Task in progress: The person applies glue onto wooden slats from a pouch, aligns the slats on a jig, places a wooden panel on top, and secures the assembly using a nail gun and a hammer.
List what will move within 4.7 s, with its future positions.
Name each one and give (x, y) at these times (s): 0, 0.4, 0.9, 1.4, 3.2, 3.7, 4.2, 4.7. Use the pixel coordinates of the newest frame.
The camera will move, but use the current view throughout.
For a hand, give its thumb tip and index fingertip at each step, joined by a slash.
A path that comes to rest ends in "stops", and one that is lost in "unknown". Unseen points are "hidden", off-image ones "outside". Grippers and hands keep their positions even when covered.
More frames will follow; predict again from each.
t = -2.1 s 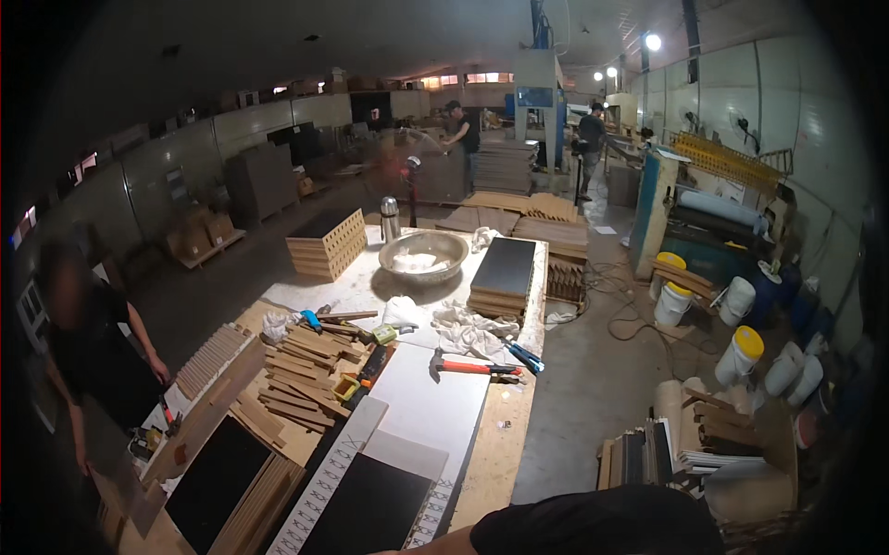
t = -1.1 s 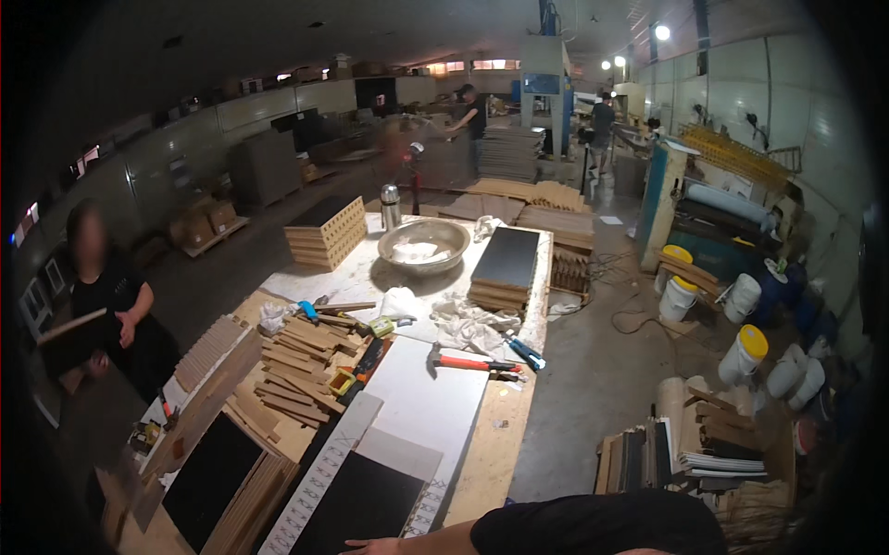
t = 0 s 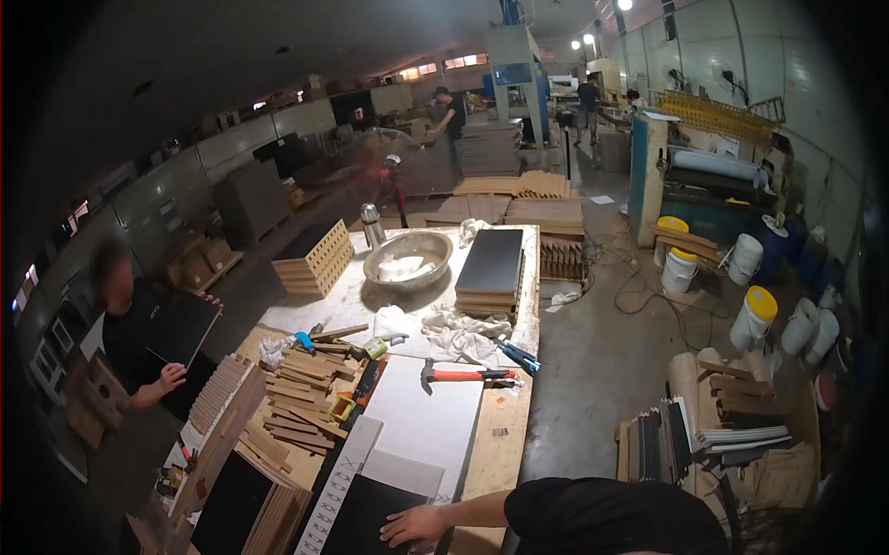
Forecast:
left hand: outside outside/(368, 547) outside/(365, 548) outside/(361, 545) outside unknown
right hand: (416, 549)/(396, 541) (426, 525)/(402, 518) (432, 510)/(404, 503) (433, 508)/(404, 505) outside/(343, 535) outside outside outside

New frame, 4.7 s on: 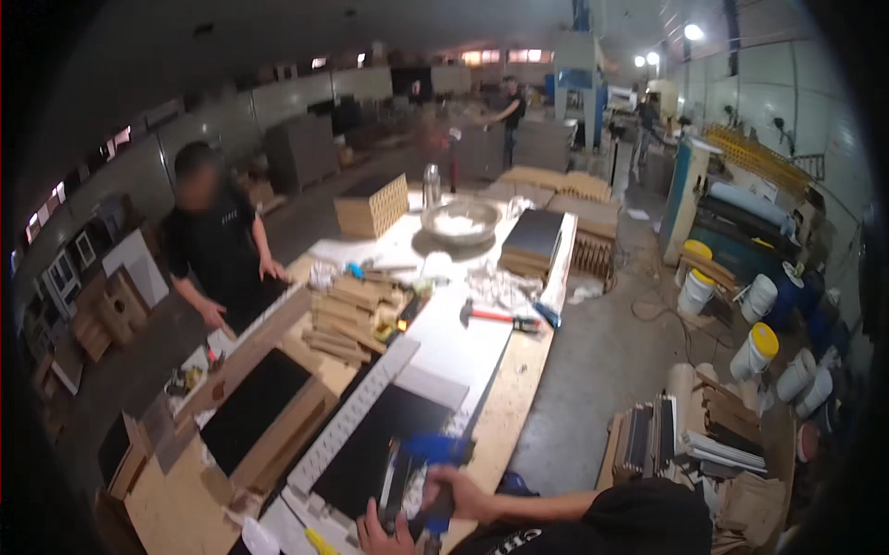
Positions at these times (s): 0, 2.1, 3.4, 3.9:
blue nail gun: (424, 469) (370, 551) hidden hidden
left hand: (404, 515)/(372, 503) outside outside/(345, 546) outside/(350, 554)
right hand: (430, 471)/(431, 483) (164, 209)/(172, 196) (408, 500)/(374, 476) (402, 513)/(367, 478)

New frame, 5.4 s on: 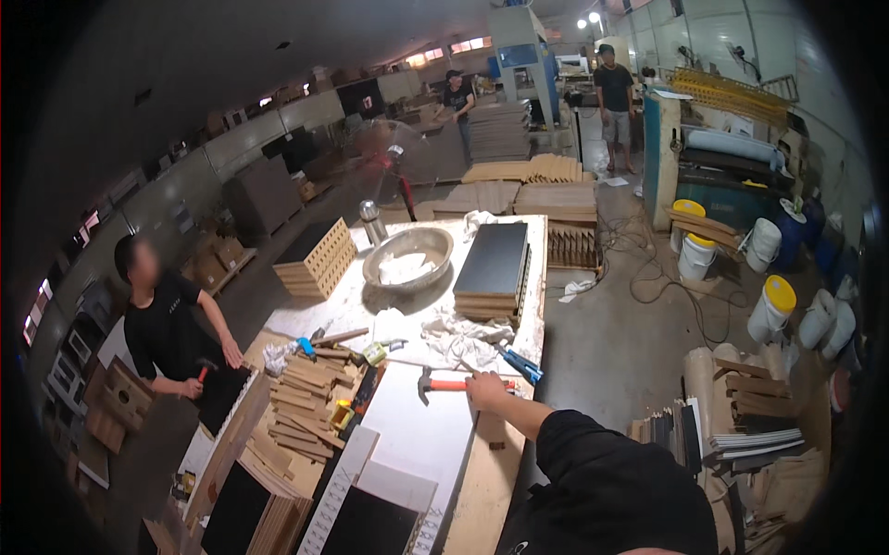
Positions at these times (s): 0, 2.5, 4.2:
left hand: outside (383, 540)/(368, 530) unknown
right hand: (471, 395)/(471, 386) (409, 519)/(412, 518) (376, 507)/(381, 506)

